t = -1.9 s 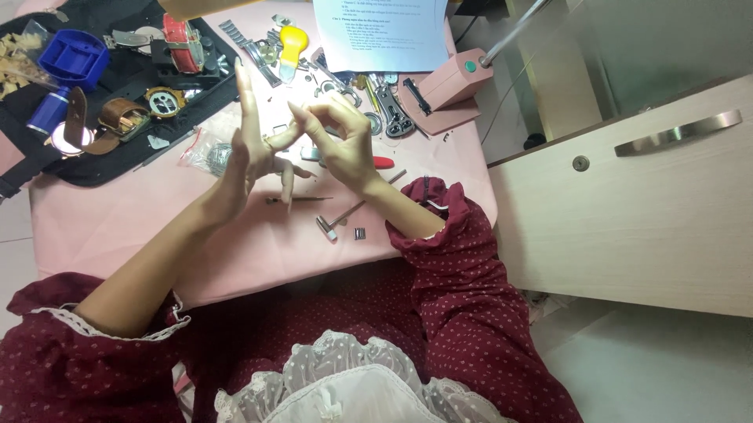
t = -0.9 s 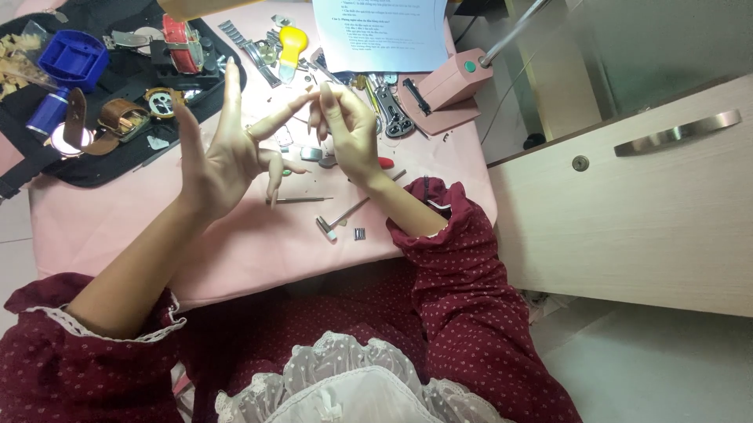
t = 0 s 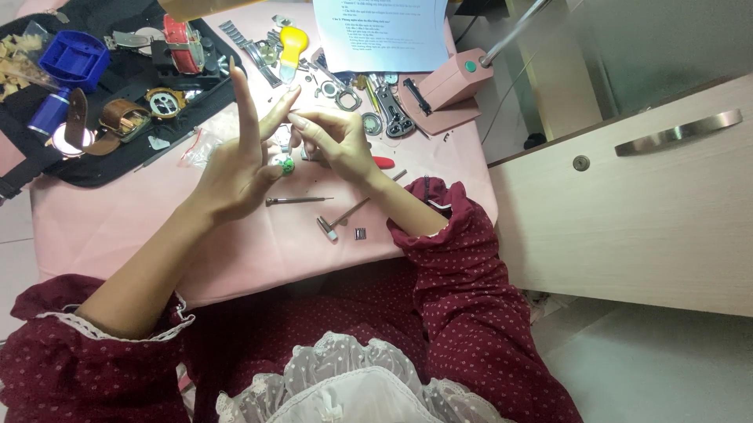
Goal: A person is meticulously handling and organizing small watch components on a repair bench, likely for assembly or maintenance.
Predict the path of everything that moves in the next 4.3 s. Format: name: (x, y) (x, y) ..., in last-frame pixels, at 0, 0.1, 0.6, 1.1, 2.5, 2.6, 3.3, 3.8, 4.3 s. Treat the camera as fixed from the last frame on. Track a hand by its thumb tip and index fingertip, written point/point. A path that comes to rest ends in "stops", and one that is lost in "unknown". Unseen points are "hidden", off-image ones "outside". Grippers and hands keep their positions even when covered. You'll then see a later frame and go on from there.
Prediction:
left hand: (279, 167)/(234, 79) (279, 167)/(237, 80) (288, 175)/(244, 85) (285, 166)/(240, 83) (188, 130)/(258, 74) (187, 130)/(260, 76) (172, 134)/(268, 78) (188, 127)/(274, 81) (228, 143)/(285, 94)
right hand: (297, 123)/(285, 123) (295, 124)/(285, 124) (294, 125)/(286, 125) (295, 124)/(287, 121) (290, 124)/(284, 130) (294, 117)/(281, 121) (290, 127)/(279, 116) (296, 125)/(287, 128) (297, 123)/(294, 137)

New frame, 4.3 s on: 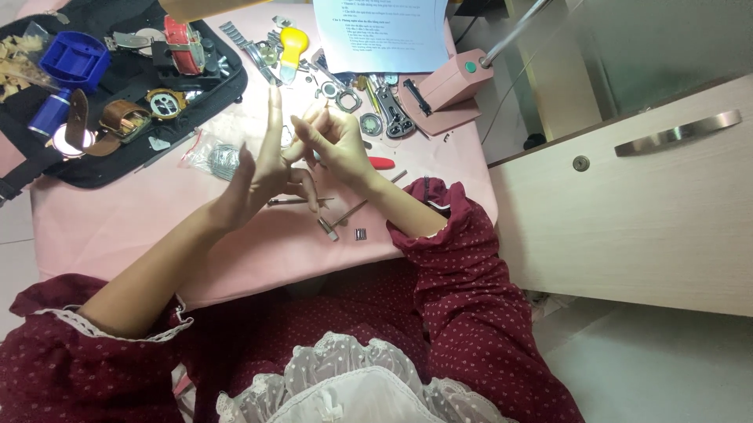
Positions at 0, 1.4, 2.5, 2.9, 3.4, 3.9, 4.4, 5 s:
left hand: (228, 143)/(285, 94) (180, 117)/(262, 69) (172, 112)/(272, 75) (177, 116)/(258, 73) (168, 114)/(247, 81) (159, 116)/(251, 77) stops
right hand: (297, 123)/(295, 137) (293, 139)/(279, 116) (284, 159)/(274, 110) (291, 140)/(282, 122) (287, 125)/(282, 127) (291, 117)/(296, 121) (288, 131)/(288, 124) (288, 125)/(287, 120)

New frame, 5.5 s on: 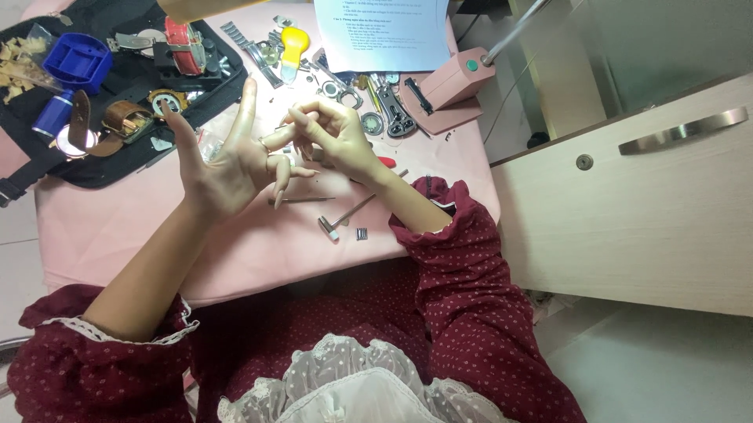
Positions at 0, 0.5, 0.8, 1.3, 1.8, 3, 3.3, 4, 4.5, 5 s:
left hand: (165, 122)/(255, 76) (164, 133)/(265, 80) (169, 131)/(265, 80) (167, 135)/(269, 85) (162, 123)/(252, 75) (167, 132)/(269, 82) (158, 128)/(269, 80) (172, 104)/(239, 62) (245, 104)/(254, 113) (260, 113)/(264, 116)
right hand: (296, 115)/(289, 124) (290, 138)/(289, 126) (293, 138)/(288, 128) (291, 143)/(291, 130) (293, 137)/(286, 130) (294, 140)/(299, 140) (291, 153)/(296, 141) (368, 75)/(296, 91) (376, 72)/(283, 87) (375, 75)/(280, 91)

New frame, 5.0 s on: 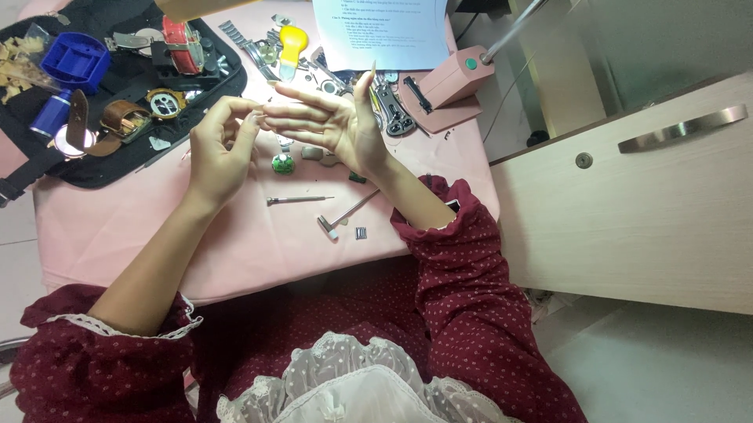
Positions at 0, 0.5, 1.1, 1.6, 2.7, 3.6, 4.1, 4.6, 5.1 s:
left hand: (257, 113)/(261, 116) (230, 106)/(260, 141) (242, 113)/(205, 50) (139, 185)/(167, 200) (369, 290)/(364, 250) (354, 185)/(355, 135) (368, 205)/(356, 144) (363, 219)/(345, 167) (380, 214)/(357, 175)
right hand: (372, 75)/(277, 91) (372, 77)/(278, 93) (360, 88)/(279, 88) (346, 99)/(287, 76) (304, 306)/(268, 246) (258, 183)/(244, 143) (246, 158)/(235, 123) (242, 151)/(231, 125) (238, 151)/(232, 129)

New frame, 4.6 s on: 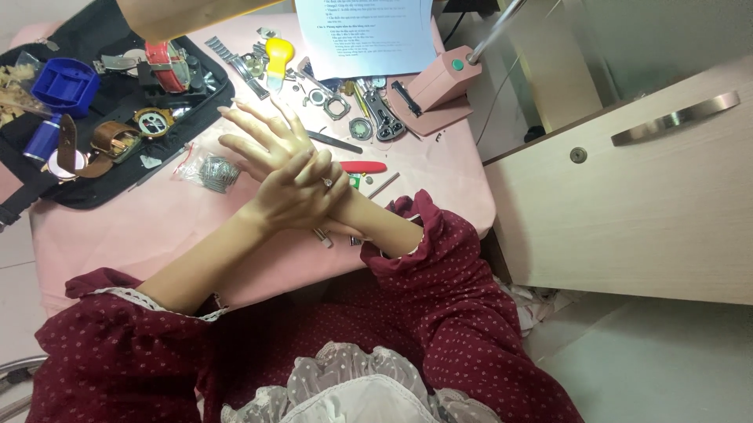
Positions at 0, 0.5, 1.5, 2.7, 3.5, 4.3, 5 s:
metal tweezers: (328, 140) (328, 140) (328, 140) (328, 140) (328, 140) (281, 137) (281, 130)
left hand: (353, 226)/(334, 175) (369, 221)/(344, 183) (350, 197)/(337, 182) (347, 204)/(343, 192) (259, 146)/(265, 133) (251, 156)/(232, 153) (253, 151)/(241, 143)
right hand: (230, 165)/(217, 140) (224, 166)/(217, 145) (231, 154)/(231, 145) (233, 157)/(235, 146) (294, 103)/(301, 103) (293, 119)/(309, 115) (294, 127)/(311, 123)

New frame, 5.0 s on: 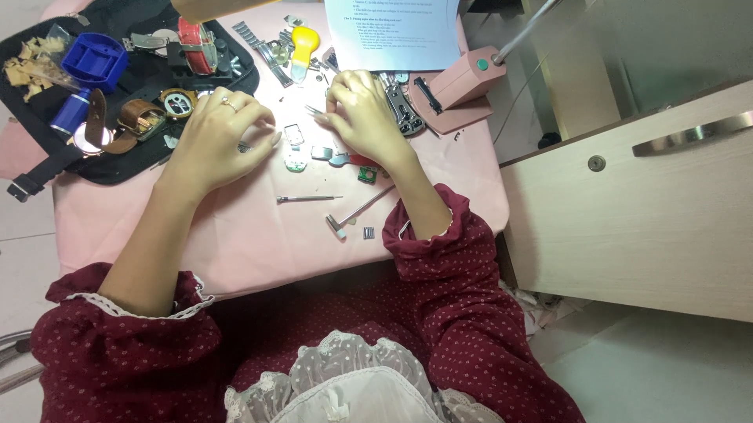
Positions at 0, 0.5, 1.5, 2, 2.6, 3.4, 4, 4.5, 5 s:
metal tweezers: (322, 116) (319, 103) (301, 131) (303, 131) (305, 131) (304, 133) (304, 130) (302, 131) (311, 142)
left hand: (276, 138)/(265, 129) (277, 140)/(269, 127) (277, 144)/(277, 126) (277, 144)/(277, 126) (279, 143)/(282, 125) (281, 145)/(286, 132) (279, 141)/(284, 131) (278, 138)/(284, 130) (287, 174)/(287, 148)
right hand: (317, 117)/(334, 114) (314, 97)/(318, 96) (308, 141)/(305, 116) (305, 139)/(303, 117) (307, 140)/(304, 118) (306, 139)/(301, 113) (304, 135)/(301, 109) (302, 135)/(300, 109) (312, 142)/(299, 117)

